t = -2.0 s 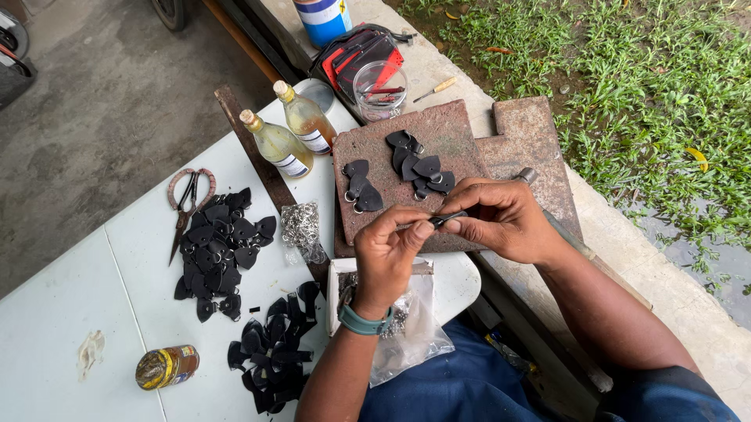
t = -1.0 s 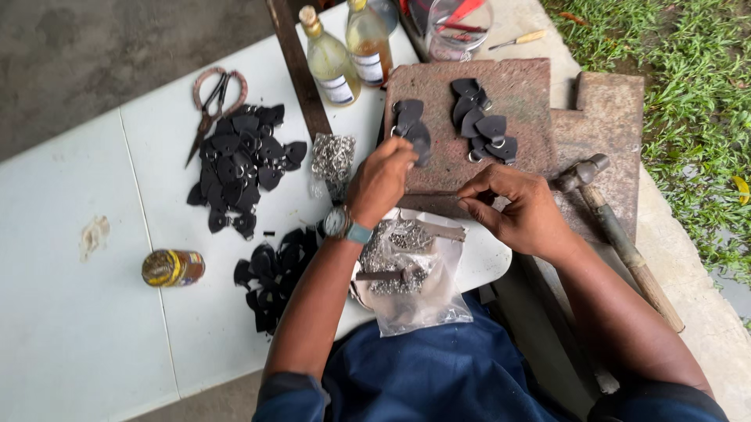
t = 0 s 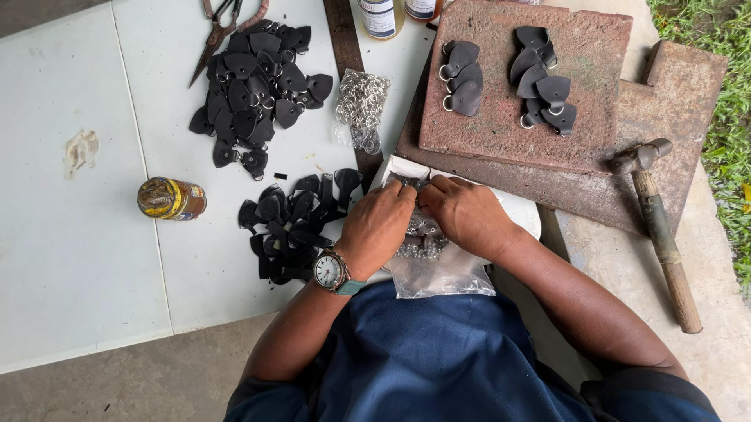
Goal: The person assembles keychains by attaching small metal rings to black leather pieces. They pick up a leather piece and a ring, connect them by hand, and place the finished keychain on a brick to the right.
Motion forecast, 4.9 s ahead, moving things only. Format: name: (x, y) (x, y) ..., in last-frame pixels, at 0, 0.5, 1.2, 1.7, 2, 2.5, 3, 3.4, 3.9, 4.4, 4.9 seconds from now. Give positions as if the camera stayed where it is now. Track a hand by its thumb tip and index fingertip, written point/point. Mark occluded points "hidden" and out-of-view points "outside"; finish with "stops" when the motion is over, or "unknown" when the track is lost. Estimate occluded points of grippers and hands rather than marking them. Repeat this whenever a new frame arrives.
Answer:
black leather keychain with ring: (553, 90) (553, 90) (553, 90) (534, 78) (576, 104) (608, 124) (616, 132) (628, 133) (635, 143) (597, 130) (596, 151)
left hand: (401, 205)/(403, 200) (403, 208)/(403, 203) (549, 134)/(548, 106) (543, 98)/(534, 91) (543, 109)/(545, 109) (573, 136)/(586, 125) (584, 139)/(595, 131) (598, 144)/(609, 136) (602, 155)/(613, 146) (567, 128)/(574, 124) (563, 149)/(571, 139)
right hand: (425, 210)/(428, 203) (424, 214)/(428, 206) (571, 151)/(579, 142) (601, 135)/(600, 125) (598, 141)/(610, 134) (596, 158)/(608, 149) (601, 159)/(612, 150) (602, 155)/(613, 148) (616, 166)/(638, 156) (591, 146)/(589, 128) (573, 156)/(588, 151)

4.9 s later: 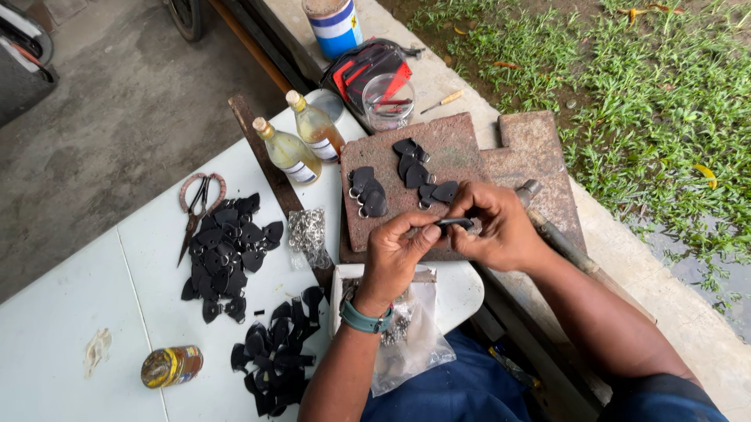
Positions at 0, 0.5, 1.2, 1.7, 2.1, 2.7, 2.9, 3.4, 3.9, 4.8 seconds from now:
black leather keychain with ring: (454, 223) (381, 221) (375, 216) stops
black leather keychain with ring: (445, 192) (445, 192) (445, 192) (445, 192) (449, 193) (429, 199) (424, 207) (425, 198) (426, 199) (443, 216)
left hand: (435, 228)/(441, 217) (380, 233)/(380, 225) (355, 296)/(358, 285) (364, 284)/(360, 278) (462, 213)/(442, 198) (417, 211)/(417, 205) (416, 221)/(419, 210) (420, 215)/(420, 201) (406, 215)/(409, 209) (428, 232)/(436, 222)
right hand: (448, 229)/(454, 223) (418, 279)/(412, 269) (381, 297)/(378, 294) (382, 292)/(382, 283) (431, 295)/(424, 294) (459, 211)/(457, 208) (441, 216)/(442, 212) (447, 210)/(445, 205) (449, 212)/(453, 206) (444, 229)/(442, 197)

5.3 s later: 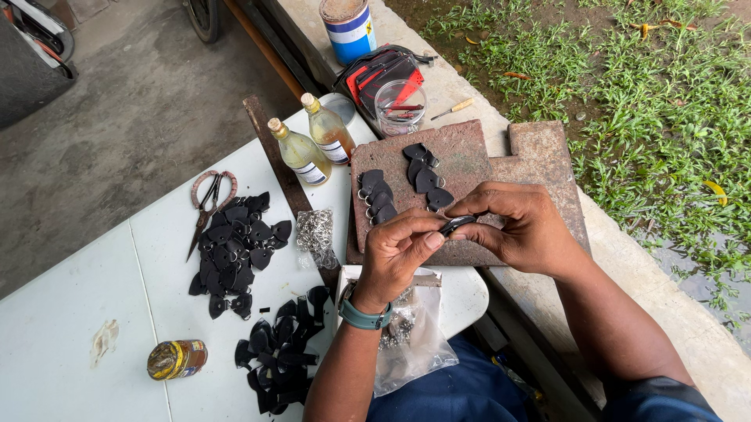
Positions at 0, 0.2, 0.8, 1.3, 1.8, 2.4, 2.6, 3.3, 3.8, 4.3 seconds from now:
black leather keychain with ring: (458, 223) (458, 223) (450, 209) (408, 221) (381, 189) stops
left hand: (439, 238)/(447, 228) (439, 240)/(447, 230) (432, 223)/(434, 213) (398, 234)/(401, 228) (380, 275)/(375, 278) (368, 294)/(371, 292) (368, 295)/(373, 290) (415, 228)/(406, 218) (437, 205)/(436, 200) (430, 219)/(437, 208)
right hand: (455, 236)/(453, 216) (455, 236)/(454, 216) (450, 221)/(449, 211) (448, 216)/(445, 204) (407, 297)/(402, 292) (387, 301)/(391, 290) (391, 301)/(387, 293) (415, 298)/(406, 297) (466, 232)/(464, 225) (459, 225)/(462, 217)

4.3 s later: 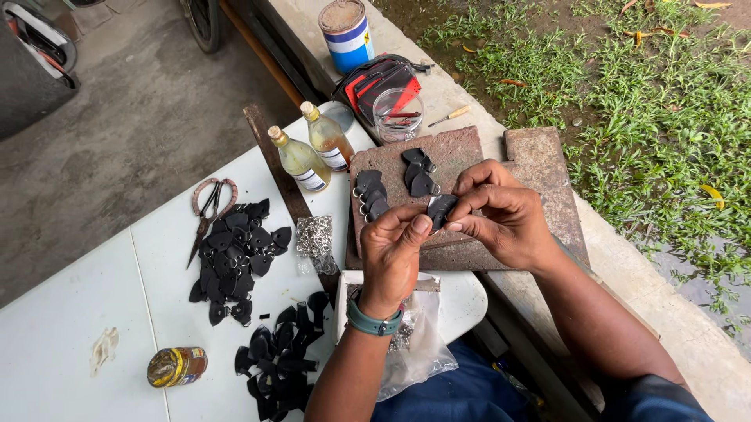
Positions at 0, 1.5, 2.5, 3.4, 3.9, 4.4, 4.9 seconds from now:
black leather keychain with ring: (440, 210) (426, 218) (380, 218) stops
left hand: (423, 223)/(430, 211) (414, 230)/(416, 221) (358, 300)/(363, 297) (360, 307)/(367, 307) (360, 308)/(367, 306) (372, 303)/(364, 289) (459, 199)/(445, 177)
right hand: (452, 228)/(455, 220) (454, 235)/(455, 205) (382, 301)/(375, 292) (384, 297)/(384, 288) (398, 299)/(392, 292) (386, 294)/(379, 289) (461, 234)/(452, 228)

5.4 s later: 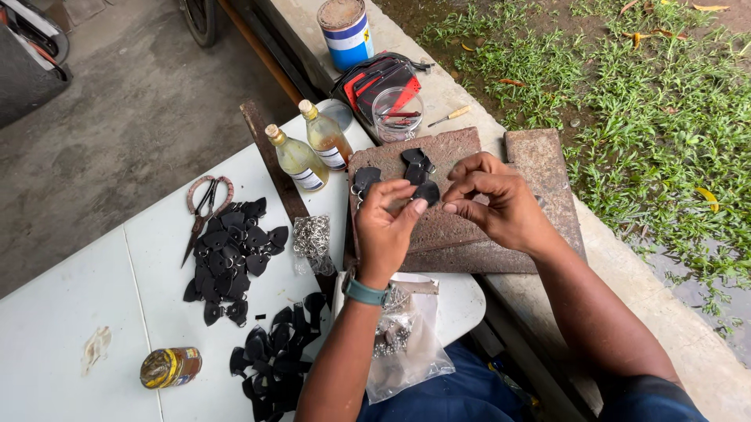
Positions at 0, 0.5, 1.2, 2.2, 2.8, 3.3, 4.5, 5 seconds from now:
black leather keychain with ring: (426, 193) (431, 200) (444, 205) (444, 212) (385, 220) (377, 223) stops
left hand: (421, 204)/(408, 186) (413, 208)/(419, 201) (434, 222)/(436, 208) (427, 224)/(430, 215) (378, 239)/(378, 232) (359, 297)/(356, 284) (365, 311)/(360, 308) (369, 316)/(363, 303)
right hand: (449, 210)/(452, 202) (451, 215)/(455, 210) (449, 219)/(453, 212) (453, 220)/(453, 208) (395, 294)/(388, 292) (377, 298)/(372, 290) (371, 305)/(378, 295) (378, 287)/(369, 283)

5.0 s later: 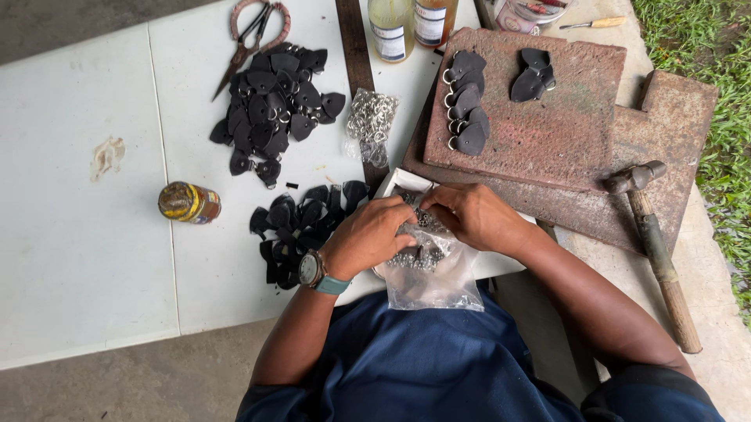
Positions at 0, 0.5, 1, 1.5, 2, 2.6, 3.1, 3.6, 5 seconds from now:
black leather keychain with ring: (527, 84) (522, 90) (522, 109) (533, 126) (546, 123) (549, 137) (557, 149) (559, 155) (466, 159)
left hand: (413, 240)/(410, 224) (529, 143)/(530, 112) (526, 118)/(536, 94) (539, 139)/(531, 113) (545, 142)/(545, 127) (543, 151)/(553, 145) (566, 168)/(575, 163) (557, 159)/(563, 145) (398, 228)/(401, 225)
right hand: (434, 213)/(425, 206) (552, 184)/(539, 175) (578, 143)/(582, 137) (564, 156)/(575, 149) (570, 152)/(586, 144) (568, 157)/(581, 151) (570, 168)/(584, 163) (568, 165)/(584, 152) (423, 236)/(418, 226)

